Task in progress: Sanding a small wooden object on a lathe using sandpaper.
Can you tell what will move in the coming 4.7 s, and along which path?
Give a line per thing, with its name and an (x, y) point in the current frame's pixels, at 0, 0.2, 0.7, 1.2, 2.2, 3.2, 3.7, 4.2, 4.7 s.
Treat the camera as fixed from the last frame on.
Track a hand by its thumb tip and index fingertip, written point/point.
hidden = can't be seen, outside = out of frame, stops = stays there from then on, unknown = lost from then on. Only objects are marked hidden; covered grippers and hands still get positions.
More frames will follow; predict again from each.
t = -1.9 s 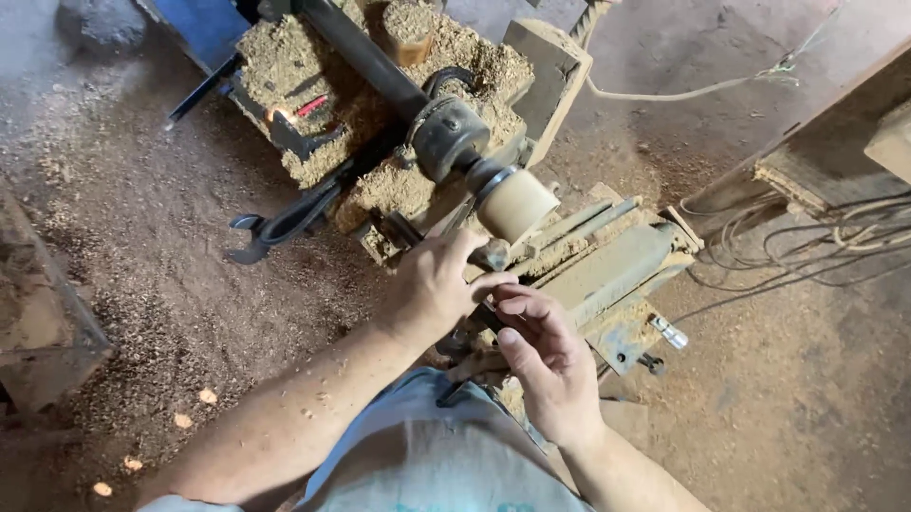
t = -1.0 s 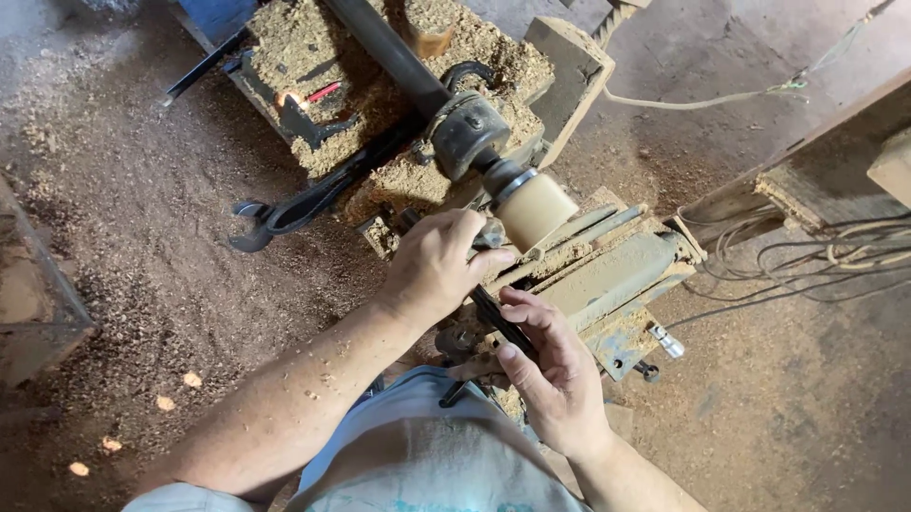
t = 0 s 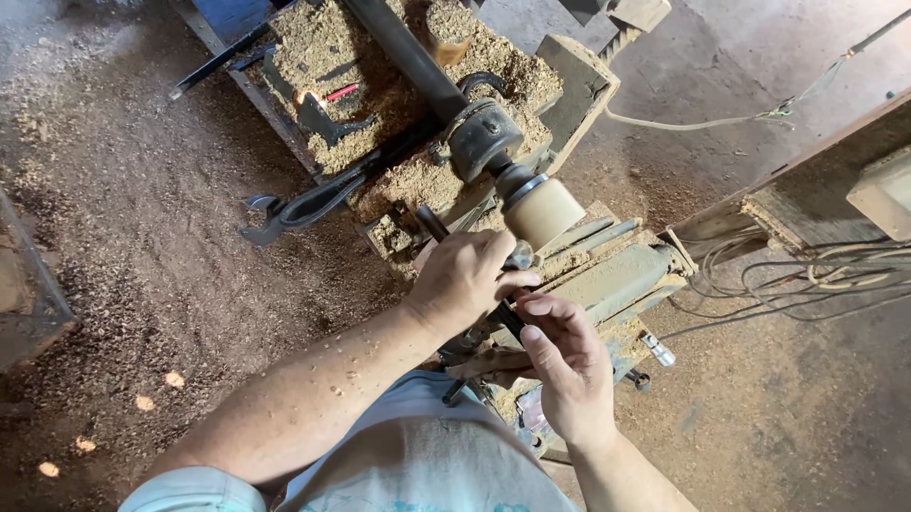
small round metal fitting: (518, 256) (520, 261) (519, 272) (530, 317) (527, 270) (529, 254) (554, 261) (594, 322) (617, 356)
left hand: (536, 276)/(505, 257) (531, 274)/(504, 262) (540, 285)/(515, 265) (526, 317)/(537, 294) (524, 303)/(524, 290) (516, 311)/(527, 280) (526, 313)/(539, 289) (529, 314)/(547, 289) (534, 314)/(547, 290)
right hand: (530, 333)/(526, 310) (532, 332)/(528, 312) (541, 325)/(538, 314) (543, 349)/(550, 305) (538, 263)/(551, 255) (539, 259)/(548, 255) (546, 266)/(561, 250) (622, 354)/(647, 372) (608, 362)/(631, 359)

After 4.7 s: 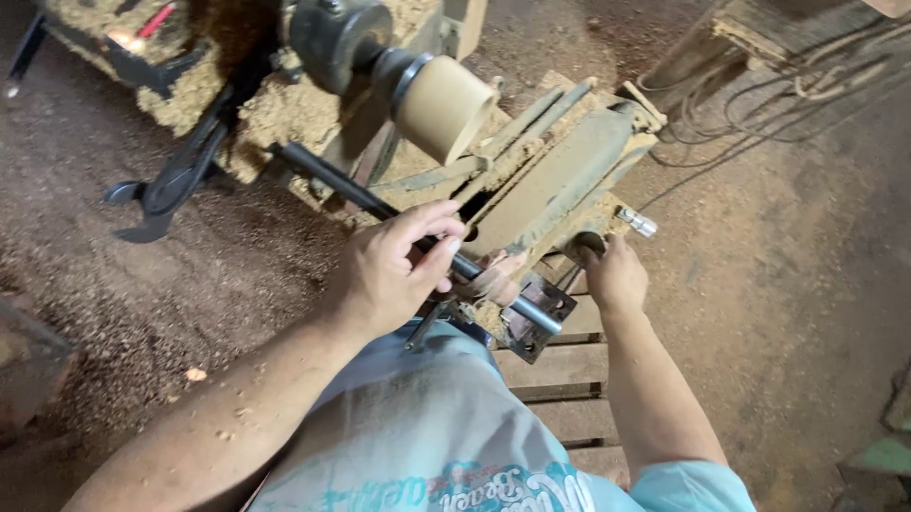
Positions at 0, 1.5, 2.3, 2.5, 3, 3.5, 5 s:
brown sandpaper strip: (492, 279) (373, 235) (435, 152) (435, 149) (428, 148) (418, 133) (409, 97)
small round metal fitting: (587, 247) hidden (548, 252) stops
left hand: (453, 244)/(461, 211) (303, 289)/(318, 236) (376, 214)/(407, 179) (381, 208)/(408, 178) (390, 209)/(408, 173) (351, 190)/(380, 233) (351, 200)/(368, 139)
right hand: (582, 254)/(605, 244) (417, 144)/(451, 181) (455, 31)/(481, 41) (455, 37)/(476, 49) (490, 36)/(480, 69) (482, 25)/(481, 64) (454, 36)/(478, 50)

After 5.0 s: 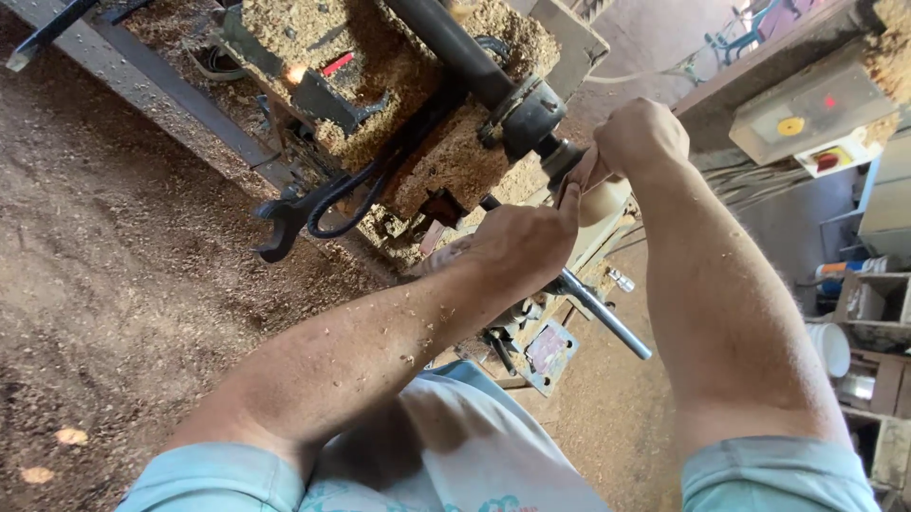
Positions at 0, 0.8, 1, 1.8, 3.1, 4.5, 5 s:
brown sandpaper strip: (582, 174) (580, 175) (585, 184) (591, 205) (588, 212) (588, 215) (585, 198)
left hand: (554, 243)/(571, 200) (559, 231)/(574, 192) (558, 228)/(594, 176) (562, 237)/(540, 242) (556, 245)/(531, 245) (548, 253)/(536, 245) (555, 237)/(588, 205)
right hand: (608, 138)/(609, 148) (600, 133)/(603, 142) (615, 133)/(610, 159) (623, 140)/(621, 169) (633, 147)/(625, 174) (630, 140)/(621, 170) (619, 145)/(622, 155)

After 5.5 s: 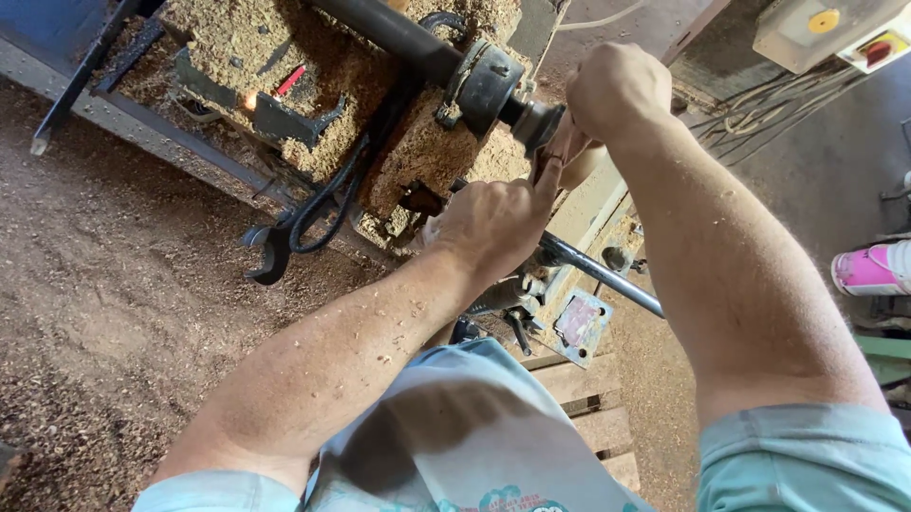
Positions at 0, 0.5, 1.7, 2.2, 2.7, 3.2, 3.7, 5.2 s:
brown sandpaper strip: (561, 146) (581, 172) (572, 201) (583, 184) (582, 184) (584, 181) stops
left hand: (531, 212)/(563, 147) (543, 193)/(566, 182) (576, 200)/(586, 202) (571, 203)/(558, 198) (573, 197)/(559, 207) (571, 192)/(570, 196) stops
right hand: (582, 72)/(590, 104) (602, 144)/(622, 151) (554, 221)/(587, 178) (580, 200)/(591, 225) (575, 196)/(592, 232) (580, 189)/(594, 228) stops

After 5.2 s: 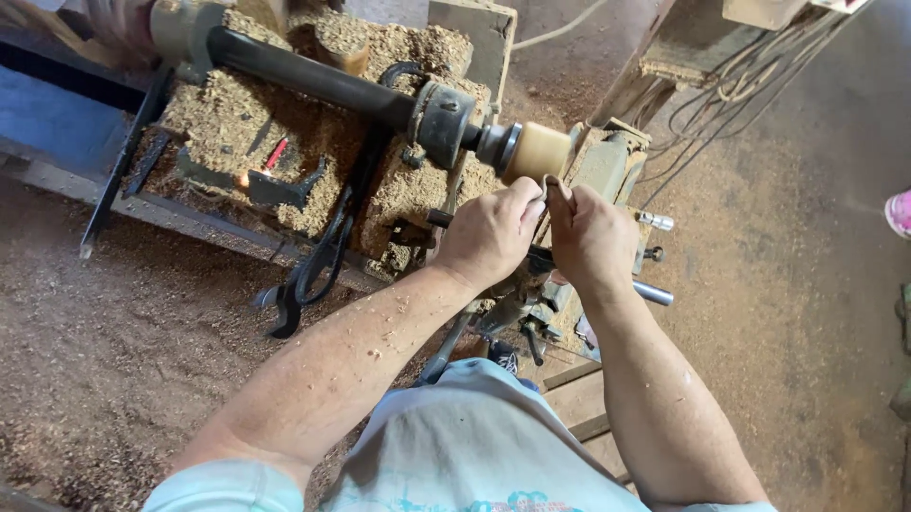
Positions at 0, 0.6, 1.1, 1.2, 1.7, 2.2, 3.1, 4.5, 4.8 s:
brown sandpaper strip: (551, 185) (558, 170) (536, 160) (531, 159) (520, 154) (506, 149) (505, 146) (548, 168) (550, 169)
left hand: (539, 208)/(535, 203) (521, 207)/(532, 178) (516, 215)/(523, 210) (515, 206)/(528, 171) (511, 201)/(513, 178) (509, 196)/(509, 183) (503, 204)/(501, 165) (525, 201)/(541, 183) (527, 202)/(542, 186)
right hand: (550, 195)/(572, 225) (550, 179)/(594, 178) (541, 162)/(578, 162) (540, 163)/(578, 164) (526, 159)/(562, 155) (511, 148)/(537, 143) (513, 147)/(540, 145) (561, 171)/(581, 197) (557, 174)/(579, 198)

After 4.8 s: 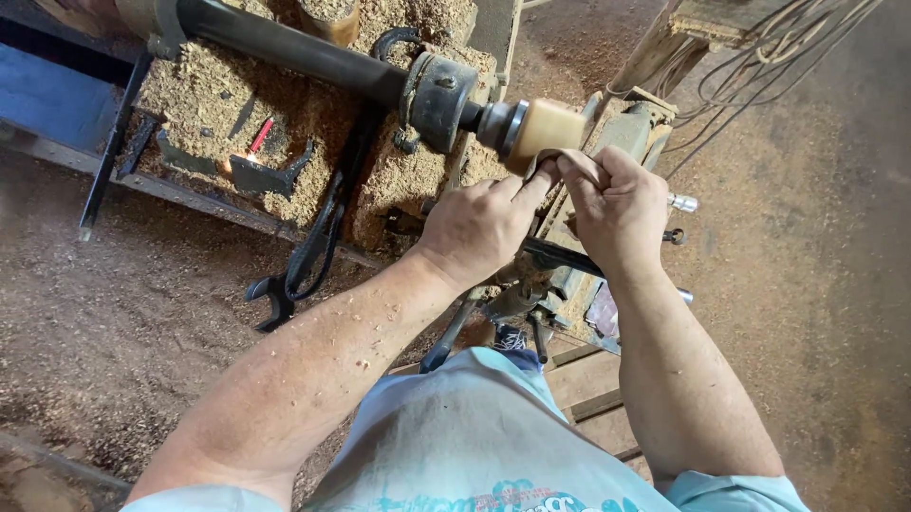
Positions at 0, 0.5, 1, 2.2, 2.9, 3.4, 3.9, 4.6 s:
brown sandpaper strip: (558, 156) (559, 159) (562, 160) (545, 152) (536, 159) (543, 156) (547, 153) (553, 157)
left hand: (531, 195)/(548, 176) (531, 197)/(550, 177) (531, 199)/(550, 178) (527, 186)/(552, 141) (525, 192)/(539, 160) (525, 191)/(535, 154) (527, 192)/(536, 161) (528, 195)/(544, 160)
right hand: (566, 161)/(590, 189) (565, 163)/(583, 193) (569, 164)/(589, 189) (576, 99)/(565, 97) (531, 156)/(554, 101) (535, 154)/(557, 107) (535, 161)/(557, 107) (553, 166)/(561, 103)

